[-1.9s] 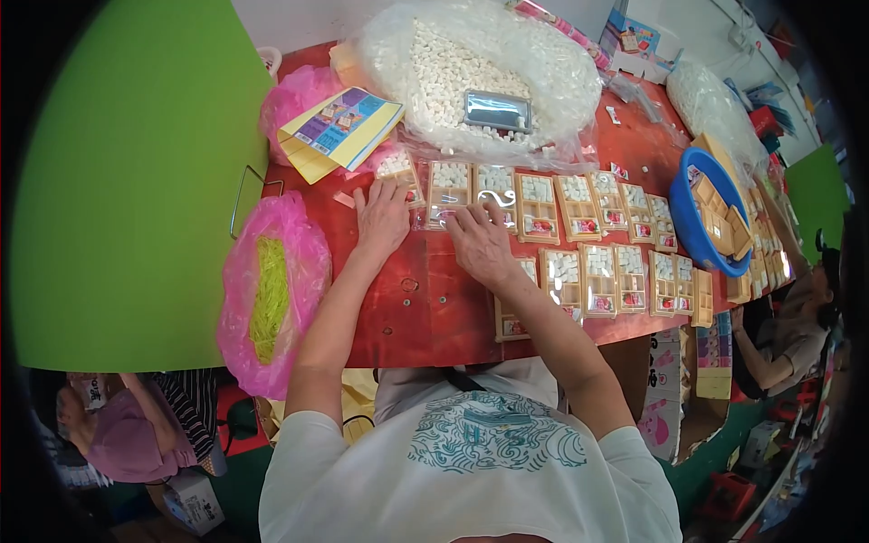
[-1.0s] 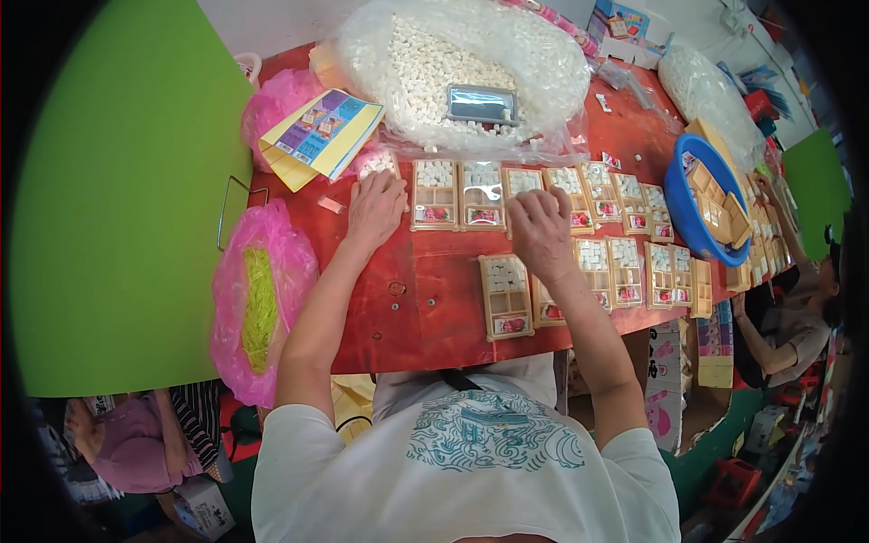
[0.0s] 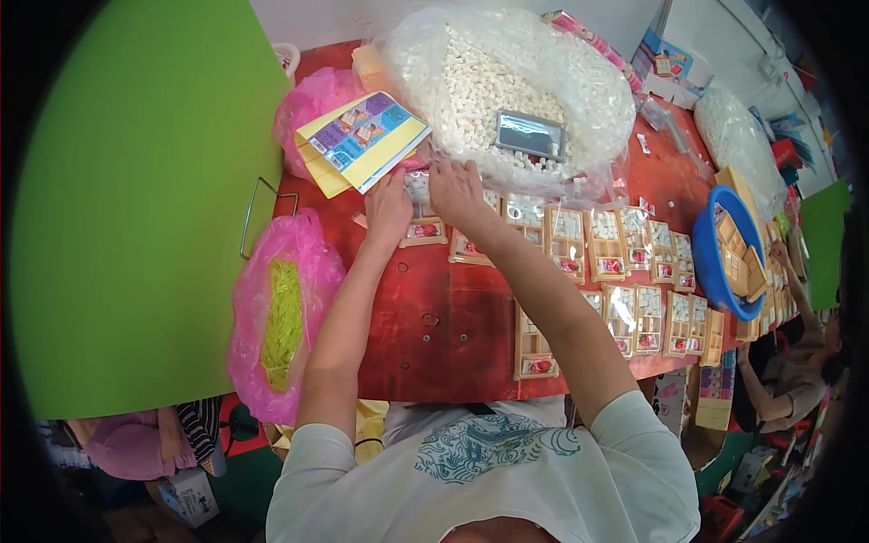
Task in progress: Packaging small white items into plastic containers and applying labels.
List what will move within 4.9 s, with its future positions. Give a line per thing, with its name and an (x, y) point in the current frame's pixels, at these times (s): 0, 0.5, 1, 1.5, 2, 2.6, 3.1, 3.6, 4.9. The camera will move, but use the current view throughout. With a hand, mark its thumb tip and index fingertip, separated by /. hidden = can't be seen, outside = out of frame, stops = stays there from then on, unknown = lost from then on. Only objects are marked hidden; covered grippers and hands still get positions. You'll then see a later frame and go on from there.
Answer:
beige compartment tray with white pieces: (421, 210) (416, 276) (429, 315) (443, 317) (445, 317) (437, 312) (437, 319) (438, 322) (453, 325)
left hand: (402, 191)/(403, 172) (399, 236)/(403, 213) (404, 319)/(398, 289) (418, 346)/(416, 315) (443, 348)/(431, 312) (451, 362)/(443, 327) (413, 354)/(421, 338) (459, 323)/(454, 282) (470, 351)/(465, 300)
right hand: (436, 187)/(437, 183) (430, 239)/(431, 237) (458, 292)/(447, 273) (462, 320)/(462, 291) (459, 336)/(459, 307) (451, 316)/(448, 283) (427, 322)/(429, 280) (434, 328)/(433, 289) (512, 314)/(505, 306)

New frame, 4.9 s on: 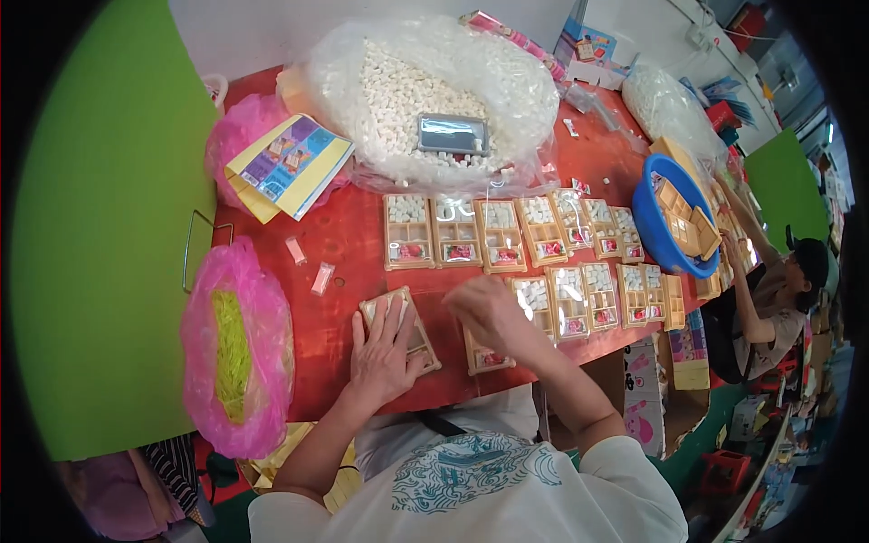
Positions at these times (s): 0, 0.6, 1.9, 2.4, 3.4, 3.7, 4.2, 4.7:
clear plastic lid: hidden (451, 137) (520, 203) (458, 220) (579, 239) (552, 229) (551, 223) (545, 224)
right hand: (456, 313)/(448, 306) (478, 136)/(481, 135) (539, 209)/(540, 199) (481, 216)/(463, 204) (594, 261)/(592, 247) (554, 241)/(549, 226) (553, 246)/(548, 230) (550, 236)/(542, 221)

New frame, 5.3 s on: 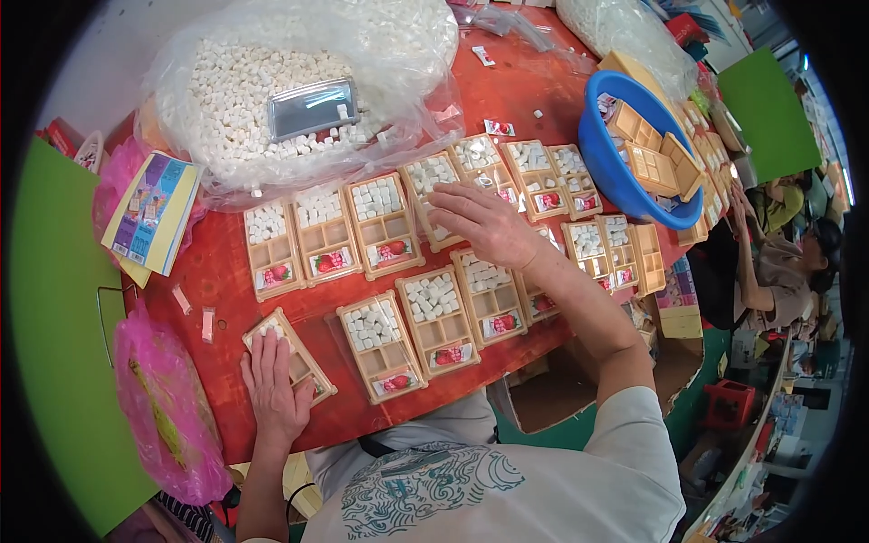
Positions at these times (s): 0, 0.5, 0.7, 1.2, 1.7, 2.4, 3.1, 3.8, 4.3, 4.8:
right hand: (465, 224)/(435, 211) (472, 244)/(439, 221) (470, 260)/(439, 219) (328, 136)/(327, 134) (321, 127)/(318, 130) (323, 128)/(320, 129) (317, 93)/(315, 89) (343, 88)/(335, 100) (341, 57)/(328, 65) (419, 70)/(421, 68)

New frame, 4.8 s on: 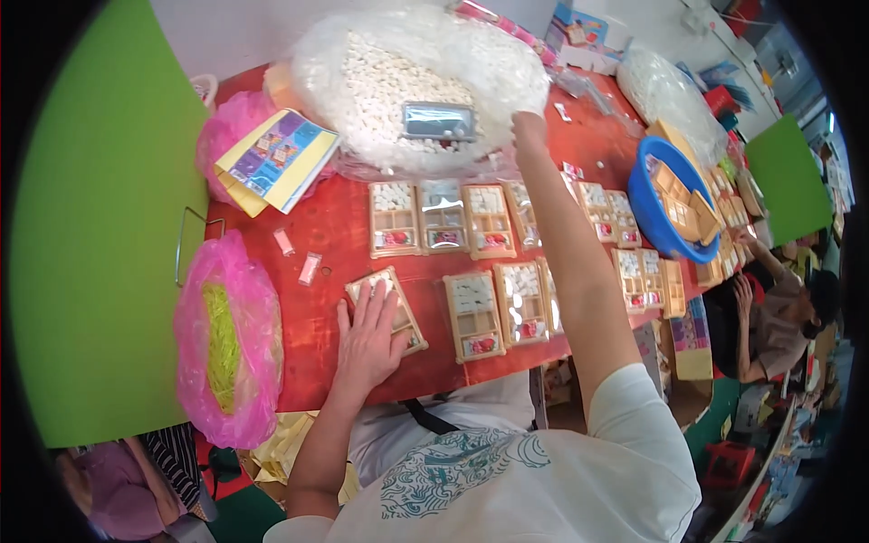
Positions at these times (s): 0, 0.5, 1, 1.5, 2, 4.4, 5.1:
yellow label backing sheet: (277, 160) (277, 160) (261, 186) (291, 208) (274, 231) (238, 147) (279, 237)
blue label strip: hidden hidden hidden (302, 209) (285, 231) (490, 189) (391, 303)
left hand: (403, 336)/(385, 297) (395, 331)/(383, 296) (271, 226)/(285, 226) (285, 257)/(292, 250) (286, 278)/(292, 272) (220, 150)/(182, 133) (381, 290)/(392, 262)
right hand: (506, 114)/(507, 113) (313, 214)/(301, 176) (292, 228)/(291, 223) (303, 264)/(295, 254) (296, 276)/(289, 269) (545, 175)/(526, 165) (424, 270)/(415, 253)

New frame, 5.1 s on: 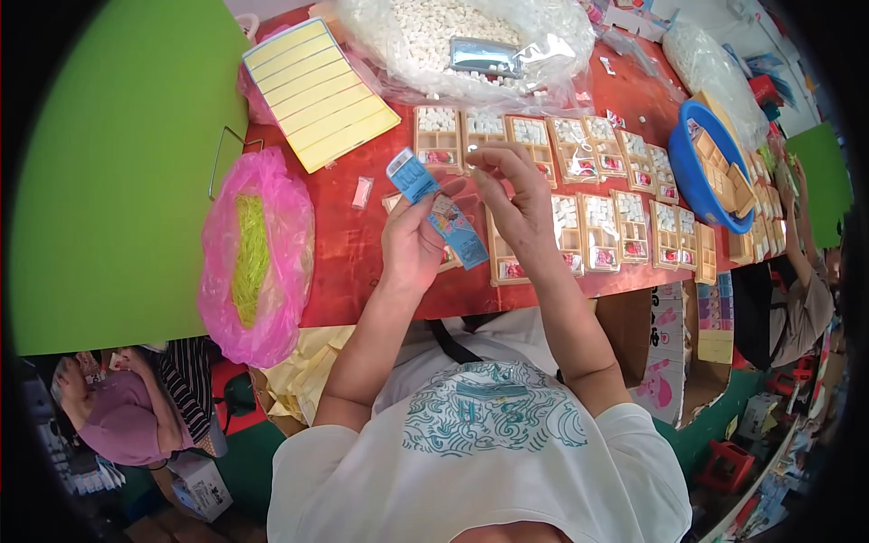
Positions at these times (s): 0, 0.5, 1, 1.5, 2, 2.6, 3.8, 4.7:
blue label strip: (437, 209) (471, 220) (458, 284) (432, 188) (402, 234) (409, 238) (418, 232) (415, 234)
left hand: (428, 194)/(442, 168) (456, 237)/(472, 225) (449, 283)/(458, 272) (424, 284)/(425, 260) (438, 293)/(437, 266) (439, 290)/(436, 267) (436, 284)/(437, 269) (444, 275)/(437, 245)
right hand: (476, 172)/(469, 155) (501, 164)/(499, 151) (481, 277)/(478, 267) (459, 183)/(464, 181) (417, 219)/(422, 217) (424, 225)/(428, 223) (455, 195)/(451, 180) (427, 199)/(424, 183)

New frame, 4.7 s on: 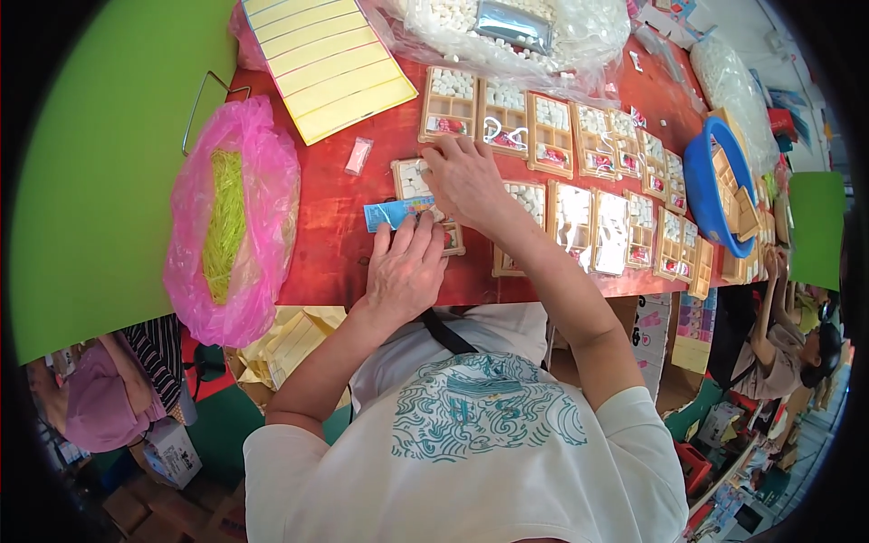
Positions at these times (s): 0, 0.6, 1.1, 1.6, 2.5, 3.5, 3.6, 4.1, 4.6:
beige compartment tray with white pieces: (428, 206) (430, 209) (429, 210) (419, 194) (360, 213) (413, 333) (412, 336) (387, 336) (387, 327)
blue label strip: (414, 212) (429, 212) (425, 216) (430, 213) (394, 234) (429, 300) (437, 303) (424, 321) (425, 318)
clear plastic lid: hidden hidden hidden (424, 170) (472, 197) (484, 200) stops
left hand: (441, 260)/(437, 227) (434, 261)/(435, 232) (430, 257)/(431, 230) (396, 228)/(382, 187) (343, 230)/(341, 198) (401, 322)/(406, 314) (412, 327)/(413, 317) (410, 321)/(403, 314) (389, 316)/(391, 309)
right hand: (431, 173)/(430, 156) (415, 160)/(428, 156) (424, 172)/(424, 170) (427, 162)/(422, 152) (465, 172)/(469, 181) (449, 290)/(449, 274) (445, 297)/(441, 282) (421, 308)/(419, 302) (413, 308)/(403, 264)

